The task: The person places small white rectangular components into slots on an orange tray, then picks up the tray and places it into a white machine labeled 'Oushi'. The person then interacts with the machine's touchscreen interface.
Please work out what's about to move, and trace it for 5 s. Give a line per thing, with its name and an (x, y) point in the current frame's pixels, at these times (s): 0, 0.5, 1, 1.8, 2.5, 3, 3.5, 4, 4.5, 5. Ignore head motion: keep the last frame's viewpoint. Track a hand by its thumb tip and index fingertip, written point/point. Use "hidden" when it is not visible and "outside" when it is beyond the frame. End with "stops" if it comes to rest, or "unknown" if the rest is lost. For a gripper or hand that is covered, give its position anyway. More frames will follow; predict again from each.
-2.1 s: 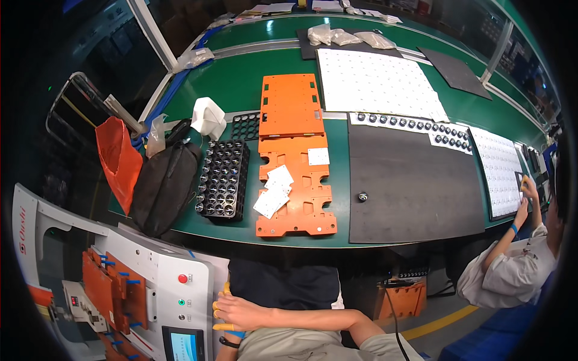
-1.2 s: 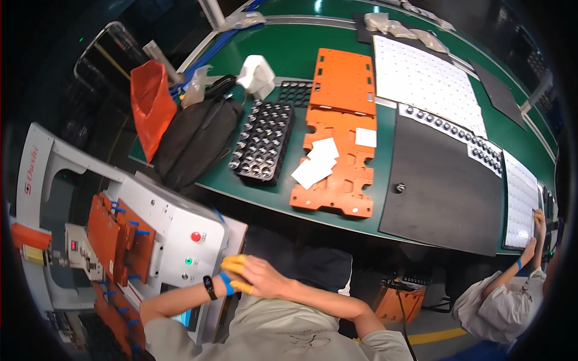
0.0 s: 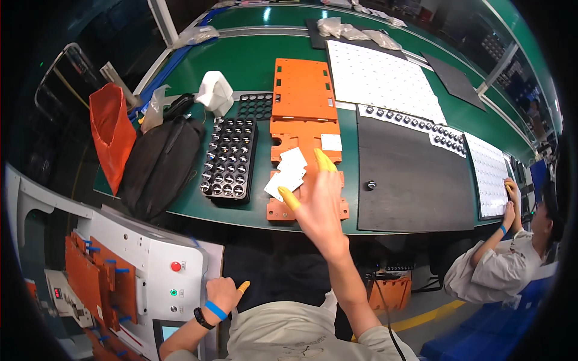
stack of small white boards: (286, 174) (279, 174) (276, 173) (280, 185) (313, 178) (320, 190) (307, 188) (305, 193) (295, 198) (294, 208)
black round component: (371, 185) (371, 185) (371, 185) (371, 185) (371, 185) (373, 184) (331, 189) (322, 191) (314, 192) (310, 201)
left hand: (249, 286)/(230, 289) (278, 242)/(270, 230) (266, 213)/(266, 209) (269, 174)/(284, 156) (306, 153)/(330, 155) (312, 176)/(333, 163) (300, 166)/(325, 164) (307, 174)/(326, 172) (288, 173)/(315, 174) (293, 183)/(312, 178)
right hand: (283, 191)/(317, 155) (286, 187)/(293, 155) (285, 189)/(287, 148) (280, 201)/(285, 172) (364, 188)/(380, 172) (369, 188)/(377, 180) (328, 198)/(335, 184) (322, 199)/(329, 184) (314, 202)/(321, 185) (313, 211)/(314, 191)

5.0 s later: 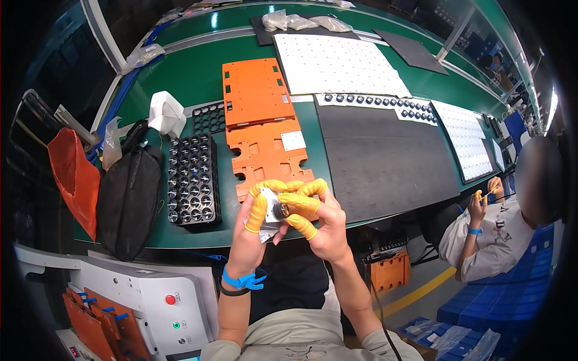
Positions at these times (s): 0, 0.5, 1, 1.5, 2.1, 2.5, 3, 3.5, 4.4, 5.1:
stack of small white boards: (266, 221) (265, 222) (269, 219) (269, 213) (266, 212) (263, 210) (263, 206) (262, 208) (210, 268) (179, 265)
small white square board: (272, 205) (275, 207) (278, 206) (285, 206) (315, 159) (300, 165) stops
left hand: (258, 197)/(278, 185) (267, 198)/(281, 189) (274, 197)/(283, 188) (277, 194)/(282, 184) (268, 193)/(277, 178) (260, 191)/(277, 183) (264, 203)/(270, 182) (259, 198)/(264, 178) (190, 261)/(205, 230) (156, 266)/(171, 243)
right hand: (287, 220)/(283, 199) (287, 222)/(286, 198) (292, 221)/(294, 197) (290, 221)/(297, 198) (322, 159)/(328, 157) (308, 162)/(316, 177) (308, 163)/(316, 177) (308, 162)/(314, 176) (252, 187)/(261, 176) (178, 217)/(190, 209)

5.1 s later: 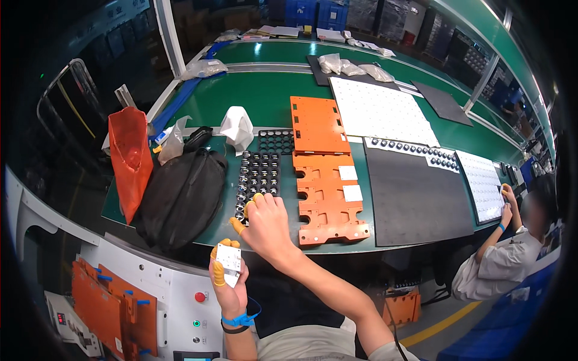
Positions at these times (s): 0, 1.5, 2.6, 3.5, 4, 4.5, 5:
stack of small white boards: (229, 264) (281, 247) (317, 224) (330, 231) (321, 238) stops
small white square board: hidden (293, 239) (327, 213) (357, 217) (355, 218) (353, 221) (352, 222)
black round component: hidden (300, 242) (333, 217) (363, 215) hidden hidden hidden
left hand: (207, 260)/(224, 242) (304, 255)/(281, 219) (329, 217)/(325, 202) (337, 222)/(336, 209) (307, 220)/(327, 209) (315, 225)/(331, 221) (314, 226)/(328, 222)
right hand: (236, 221)/(250, 216) (306, 254)/(302, 232) (336, 235)/(338, 216) (359, 222)/(367, 210) (361, 217)/(365, 227) (358, 218)/(363, 231) (357, 220)/(362, 232)

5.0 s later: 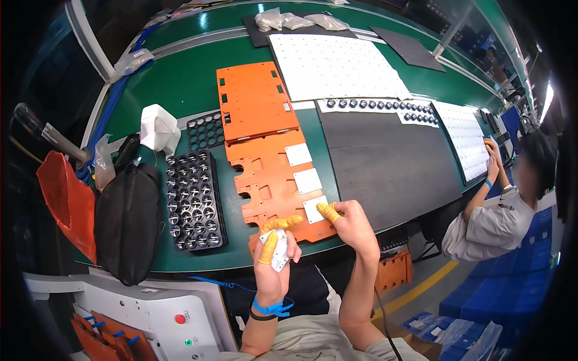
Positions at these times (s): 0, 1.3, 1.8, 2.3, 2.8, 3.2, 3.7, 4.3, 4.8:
stack of small white boards: (277, 249) (249, 262) (310, 235) (314, 242) (315, 243) (235, 277) (205, 292) (211, 288) (221, 283)
left hand: (265, 235)/(283, 226) (229, 244)/(248, 236) (314, 228)/(311, 209) (312, 237)/(309, 223) (320, 234)/(314, 214) (220, 268)/(235, 254) (179, 280)/(204, 275) (191, 282)/(210, 270) (201, 277)/(220, 263)
right hand: (322, 207)/(331, 219) (330, 197)/(334, 208) (320, 201)/(326, 214) (336, 208)/(329, 217) (323, 207)/(333, 220) (335, 191)/(338, 193) (183, 230)/(193, 216) (182, 231)/(187, 221) (205, 259)/(212, 242)

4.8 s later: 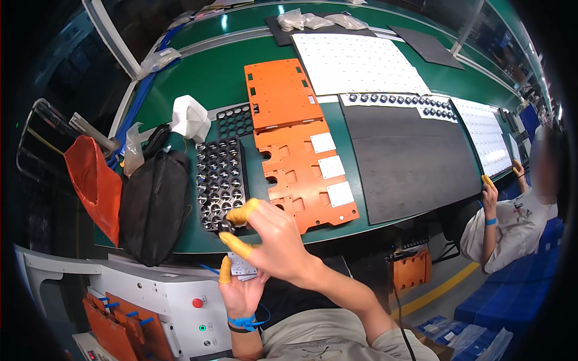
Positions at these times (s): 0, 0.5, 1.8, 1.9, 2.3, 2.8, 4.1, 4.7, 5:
stack of small white boards: (242, 264) (277, 246) (253, 249) (252, 251) (258, 258) (261, 254) hidden (270, 252) (268, 252)
small white square board: hidden hidden (274, 236) (274, 236) (275, 244) (279, 246) (298, 255) (297, 243) (296, 244)
black round component: (227, 227) (260, 231) (287, 220) (288, 224) (287, 234) (287, 245) (294, 245) (294, 235) hidden
left hand: (223, 258)/(242, 245) (251, 247)/(270, 228) (270, 253)/(263, 214) (277, 252)/(260, 211) (290, 260)/(257, 218) (287, 260)/(267, 218) (274, 247)/(302, 232) (307, 247)/(289, 220) (300, 246)/(290, 230)
right hand: (229, 236)/(237, 220) (256, 241)/(266, 219) (288, 231)/(292, 208) (291, 235)/(292, 211) (292, 242)/(284, 221) (292, 254)/(283, 233) (296, 255)/(292, 232) (302, 243)/(294, 220) (299, 250)/(293, 227)

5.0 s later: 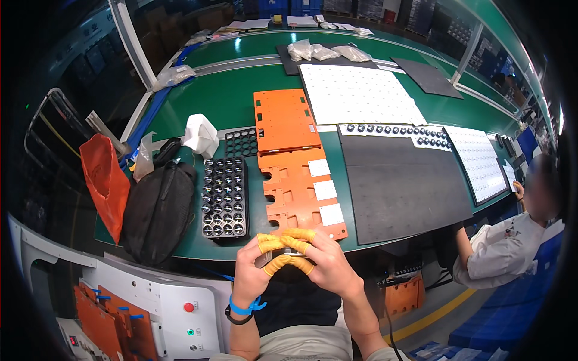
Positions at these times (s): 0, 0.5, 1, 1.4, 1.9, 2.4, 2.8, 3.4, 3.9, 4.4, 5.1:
stack of small white boards: (262, 261) (259, 248) (256, 237) hidden hidden hidden (259, 268) (227, 267) (221, 259) (223, 261) (230, 279)
small white square board: (287, 253) (280, 234) (274, 226) stops
small white square board: hidden hidden hidden hidden hidden hidden hidden hidden (220, 258) (226, 257) (245, 272)
black round component: hidden hidden hidden hidden hidden hidden hidden (218, 209) (236, 260) (246, 259) (252, 267)
left hand: (291, 257)/(283, 243) (270, 232)/(265, 234) (261, 228)/(256, 233) (260, 226)/(255, 235) (263, 227)/(258, 234) (269, 228)/(260, 235) (270, 259)/(261, 260) (218, 270)/(229, 247) (208, 261)/(215, 240) (211, 258)/(220, 240) (266, 282)/(242, 256)
right hand: (290, 262)/(286, 239) (291, 251)/(295, 220) (293, 244)/(296, 221) (292, 245)/(294, 223) (291, 244)/(292, 225) (295, 237)/(296, 222) (271, 236)/(271, 221) (211, 208)/(223, 202) (242, 269)/(240, 253) (251, 268)/(246, 250) (260, 276)/(253, 257)

